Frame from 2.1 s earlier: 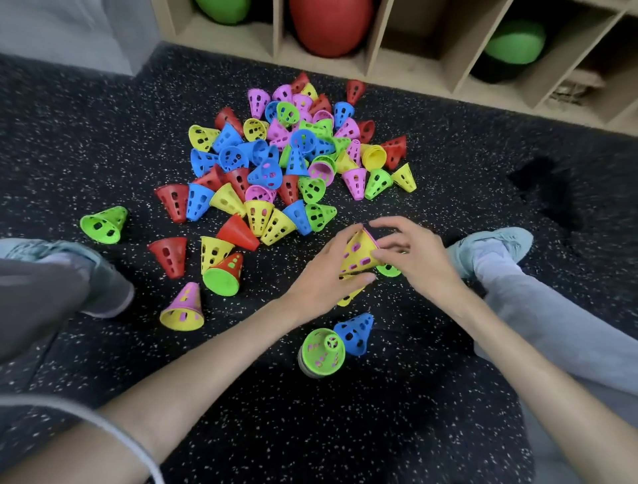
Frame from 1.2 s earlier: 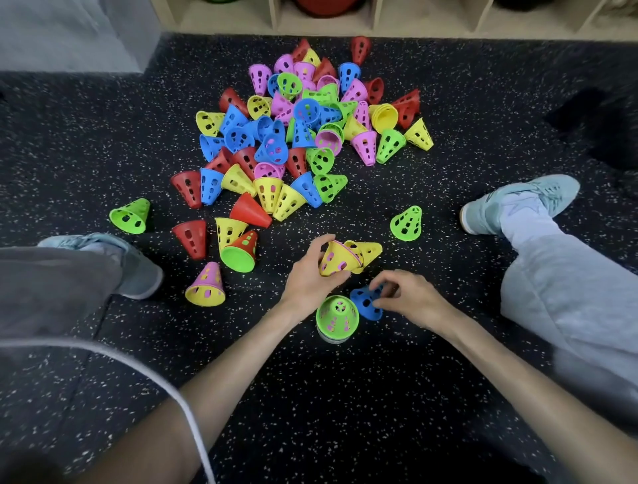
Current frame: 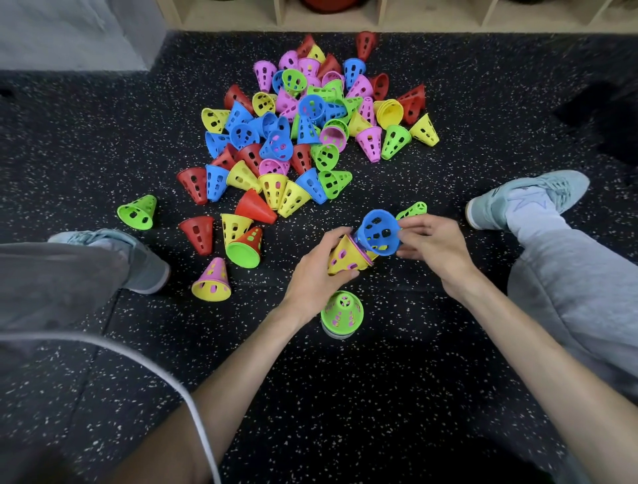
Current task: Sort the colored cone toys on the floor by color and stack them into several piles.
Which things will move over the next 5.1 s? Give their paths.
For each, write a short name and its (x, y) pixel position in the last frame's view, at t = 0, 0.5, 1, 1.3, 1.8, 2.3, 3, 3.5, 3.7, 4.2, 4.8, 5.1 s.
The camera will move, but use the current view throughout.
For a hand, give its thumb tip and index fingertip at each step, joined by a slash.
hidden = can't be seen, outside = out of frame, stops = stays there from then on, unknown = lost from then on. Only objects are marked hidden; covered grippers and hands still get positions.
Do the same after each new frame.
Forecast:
stack of nested cones with yellow and pink cones: (348, 256) (356, 252) (352, 250) (352, 254) (352, 255) (331, 253) (279, 232) (276, 230) (279, 236) (280, 219) (339, 226) (367, 240)
blue perforated cone: (379, 233) (366, 237) (357, 233) (357, 236) (356, 239) (334, 238) hidden hidden hidden hidden hidden hidden
green perforated cone: (413, 211) (413, 211) (411, 217) (406, 217) (398, 230) (367, 199) (265, 217) (262, 208) (264, 214) hidden hidden hidden
red perforated cone: (198, 234) (198, 234) (198, 234) (198, 234) (198, 234) (198, 234) (198, 234) (201, 230) (205, 234) (204, 225) (300, 242) (338, 253)
left hand: (356, 273)/(350, 230) (368, 265)/(358, 215) (363, 258)/(346, 218) (363, 260)/(346, 222) (363, 261)/(347, 225) (343, 261)/(317, 222) (288, 243)/(258, 210) (209, 238)/(189, 214) (209, 245)/(199, 221) (213, 233)/(179, 205) (306, 262)/(294, 202) (349, 277)/(338, 211)
right hand: (401, 234)/(397, 228) (387, 241)/(381, 237) (420, 205)/(416, 193) (414, 205)/(404, 202) (392, 243)/(400, 216) (377, 193)/(373, 202) (272, 236)/(275, 235) (271, 226)/(279, 231) (275, 231)/(279, 235) (274, 215)/(278, 210) (338, 227)/(336, 238) (368, 253)/(361, 272)

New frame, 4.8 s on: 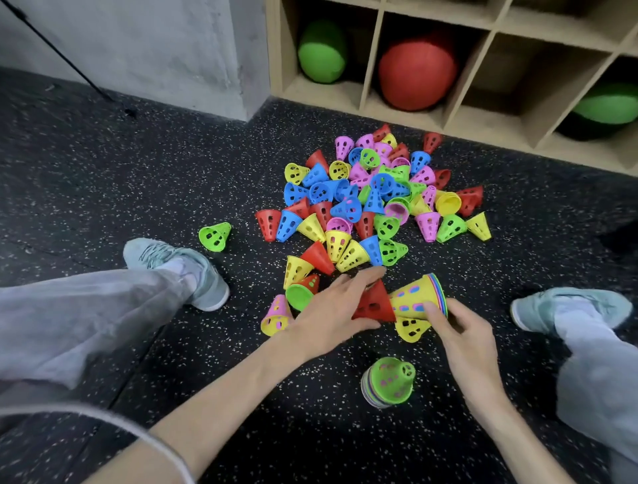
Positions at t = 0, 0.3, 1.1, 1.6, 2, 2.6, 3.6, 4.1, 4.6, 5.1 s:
stack of nested cones with yellow and pink cones: (418, 298) (450, 320) (440, 325) (433, 330) (418, 349) (404, 383) (382, 374) stops
red perforated cone: (374, 302) (414, 323) (420, 320) (421, 325) (414, 344) (405, 379) (384, 373) stops
nested pink and yellow cones: hidden hidden hidden hidden hidden hidden hidden (275, 318) (276, 316) (277, 303)
left hand: (379, 323)/(382, 267) (423, 348)/(424, 285) (427, 344)/(430, 303) (431, 337)/(423, 292) (421, 347)/(415, 315) (414, 381)/(420, 355) (292, 318)/(283, 288) (277, 314)/(275, 315) (284, 325)/(278, 320) (288, 315)/(269, 287)
right hand: (425, 301)/(418, 309) (447, 331)/(442, 347) (442, 335)/(443, 316) (437, 340)/(446, 306) (417, 365)/(426, 348) (419, 380)/(418, 362) (318, 290)/(317, 275) (322, 298)/(315, 297) stops

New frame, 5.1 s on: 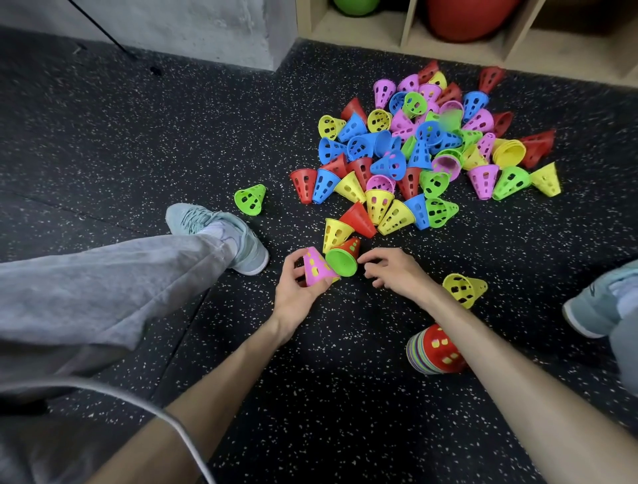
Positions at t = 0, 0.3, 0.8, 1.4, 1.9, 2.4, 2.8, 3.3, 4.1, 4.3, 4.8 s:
nested pink and yellow cones: (318, 267) (316, 271) (310, 273) (331, 268) (322, 261) (330, 264) (333, 264) (334, 270) (347, 273) (352, 272) (397, 282)
nested red and green cones: (344, 257) (344, 257) (347, 257) (349, 247) (324, 242) (326, 245) (330, 246) (331, 254) (342, 259) (348, 258) (397, 259)
green perforated cone: (442, 212) (442, 212) (442, 212) (442, 212) (442, 212) (442, 212) (442, 212) (442, 212) (449, 214) (458, 218) (434, 224)
left hand: (330, 280)/(310, 252) (327, 286)/(301, 258) (320, 287)/(300, 262) (334, 274)/(330, 254) (325, 258)/(318, 249) (331, 260)/(316, 254) (339, 263)/(331, 253) (343, 266)/(329, 257) (357, 270)/(340, 260) (364, 270)/(346, 260) (405, 277)/(391, 261)
right hand: (369, 266)/(358, 262) (361, 262)/(354, 243) (354, 274)/(352, 251) (365, 250)/(359, 231) (347, 255)/(327, 251) (356, 249)/(338, 238) (364, 248)/(343, 239) (421, 232)/(405, 223) (454, 225)/(460, 208) (470, 223)/(468, 211) (464, 224)/(443, 208)

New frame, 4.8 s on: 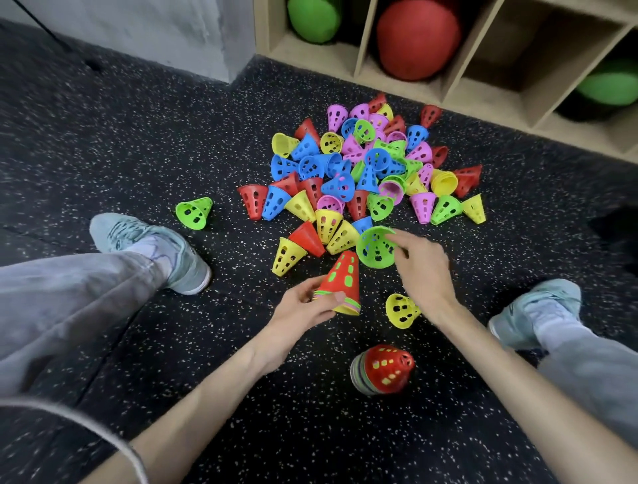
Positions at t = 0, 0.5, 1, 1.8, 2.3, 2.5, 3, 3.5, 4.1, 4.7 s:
nested pink and yellow cones: (340, 304) (343, 299) (361, 297) (371, 315) hidden hidden hidden hidden hidden hidden
nested red and green cones: (341, 280) (340, 284) (364, 288) (373, 308) hidden hidden hidden hidden hidden hidden
green perforated cone: (377, 247) (343, 250) (371, 262) (378, 284) (411, 327) (414, 347) (391, 361) stops
left hand: (346, 300)/(335, 282) (353, 289)/(333, 260) (356, 283)/(354, 265) (373, 307)/(362, 287) (426, 380)/(407, 310) (430, 401)/(411, 328) (397, 389)/(393, 346) (388, 339)/(376, 310) (302, 271)/(288, 240) (295, 266)/(276, 235)
right hand: (403, 248)/(384, 232) (369, 284)/(350, 266) (408, 297)/(389, 268) (419, 305)/(411, 274) (419, 341)/(424, 294) (421, 363)/(426, 319) (401, 380)/(407, 355) (426, 307)/(413, 301) (359, 250)/(353, 249) (368, 235)/(357, 230)

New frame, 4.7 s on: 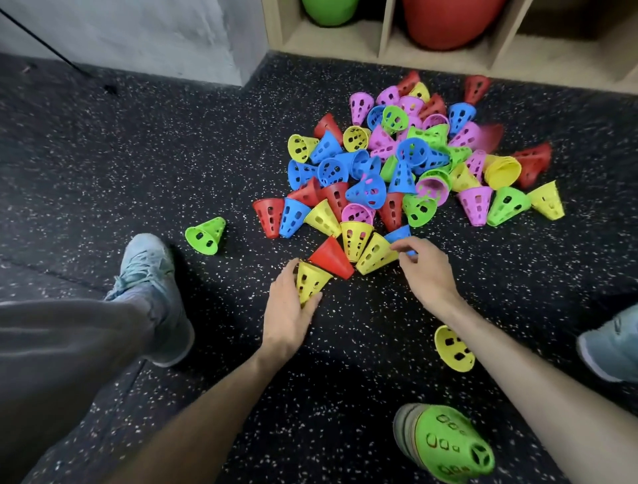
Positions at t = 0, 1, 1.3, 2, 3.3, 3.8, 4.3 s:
yellow perforated cone: (310, 281) (312, 296) (312, 295) (313, 294) (321, 285) (339, 289) (393, 177)
blue perforated cone: (400, 237) (415, 263) (435, 248) (319, 274) (333, 269) (351, 273) (425, 163)
green perforated cone: (205, 236) (205, 236) (205, 236) (205, 236) (206, 233) (231, 238) (300, 218)
left hand: (318, 293)/(294, 258) (322, 302)/(306, 287) (317, 303)/(299, 285) (316, 302)/(298, 283) (233, 244)/(226, 232) (214, 235)/(218, 226) (289, 194)/(298, 191)
right hand: (406, 252)/(391, 247) (422, 257)/(417, 248) (449, 249)/(449, 245) (327, 281)/(330, 286) (337, 285)/(333, 282) (357, 288)/(349, 292) (417, 188)/(412, 193)

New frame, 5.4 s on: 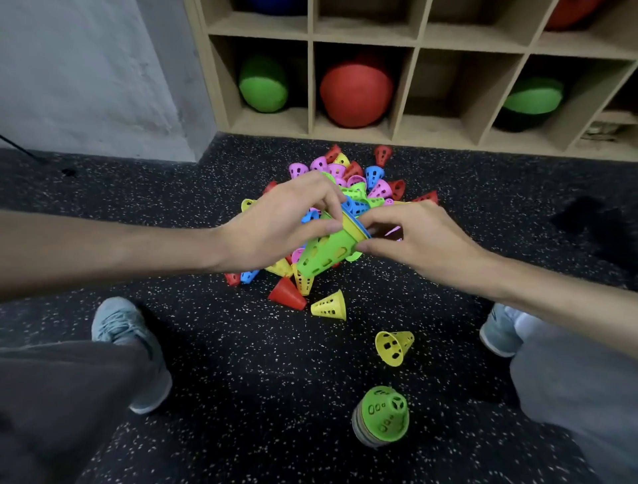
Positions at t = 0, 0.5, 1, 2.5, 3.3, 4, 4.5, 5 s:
blue perforated cone: (357, 222) (326, 258) (318, 279) (260, 284) (245, 277) (270, 276) (267, 298) (286, 302)
green perforated cone: (327, 250) (316, 279) (301, 296) (253, 297) (238, 294) (267, 288) (262, 309) (269, 321)
pink perforated cone: hidden hidden hidden (299, 244) (242, 271) (270, 271) (267, 293) (284, 298)
red perforated cone: (330, 251) (330, 251) (330, 251) (330, 251) (330, 251) (330, 251) (339, 263) (295, 277)
left hand: (339, 226)/(336, 218) (332, 299)/(332, 256) (316, 313)/(316, 269) (266, 311)/(257, 278) (254, 302)/(231, 258) (281, 300)/(268, 272) (273, 322)/(266, 289) (288, 336)/(287, 287)
right hand: (356, 247)/(349, 241) (340, 273)/(322, 267) (352, 287)/(334, 277) (308, 238)/(309, 243) (256, 272)/(254, 285) (336, 249)/(324, 234) (340, 251)/(341, 252) (300, 271)/(305, 278)

